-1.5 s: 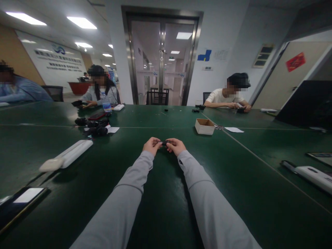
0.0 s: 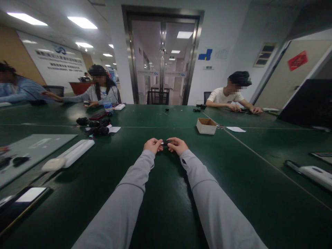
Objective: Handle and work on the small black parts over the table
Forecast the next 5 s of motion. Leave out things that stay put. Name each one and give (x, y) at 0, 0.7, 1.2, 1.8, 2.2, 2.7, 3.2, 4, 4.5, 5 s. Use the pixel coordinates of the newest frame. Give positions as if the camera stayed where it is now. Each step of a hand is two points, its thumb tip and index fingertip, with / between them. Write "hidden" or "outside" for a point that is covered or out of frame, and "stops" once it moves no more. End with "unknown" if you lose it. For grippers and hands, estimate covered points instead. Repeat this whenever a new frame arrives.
left hand: (162, 139)/(160, 144) (161, 138)/(160, 144) (161, 138)/(160, 145) (161, 138)/(159, 146) (162, 139)/(160, 145) (165, 143)/(161, 142) (165, 143)/(163, 142) (161, 137)/(160, 143) (158, 135)/(157, 142) (155, 135)/(156, 143)

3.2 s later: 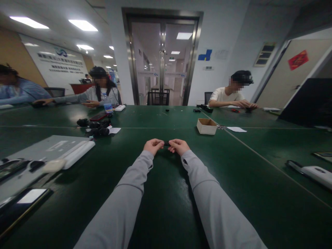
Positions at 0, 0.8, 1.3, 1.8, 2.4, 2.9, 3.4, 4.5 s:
left hand: (165, 143)/(163, 143) (161, 138)/(160, 143) (158, 136)/(157, 143) (155, 135)/(157, 144) (155, 137)/(156, 148) (156, 138)/(156, 148) (158, 137)/(157, 147) (162, 142)/(162, 139)
right hand: (167, 141)/(169, 143) (164, 146)/(167, 139) (162, 146)/(164, 139) (163, 146)/(163, 140) (162, 148)/(164, 141) (162, 149)/(164, 141) (163, 144)/(164, 140) (168, 138)/(169, 143)

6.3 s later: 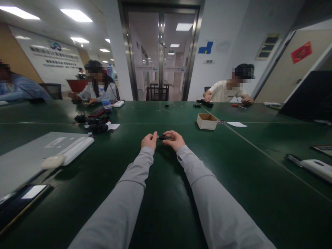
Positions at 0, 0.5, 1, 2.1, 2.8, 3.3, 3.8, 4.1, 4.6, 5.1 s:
left hand: (156, 132)/(156, 140) (159, 133)/(157, 140) (162, 137)/(160, 135) (163, 135)/(160, 134) (161, 134)/(158, 134) (164, 139)/(158, 133) (163, 137)/(158, 133) (163, 139)/(158, 133) (162, 135)/(160, 134) (162, 136)/(162, 135)
right hand: (163, 142)/(165, 134) (164, 139)/(165, 133) (167, 134)/(168, 135) (168, 133)/(169, 137) (167, 133)/(168, 136) (167, 134)/(168, 136) (167, 134)/(167, 137) stops

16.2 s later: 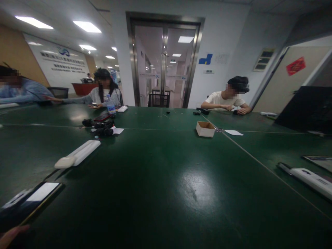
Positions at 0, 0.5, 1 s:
small black part with metal tip: hidden (281, 197) (176, 155)

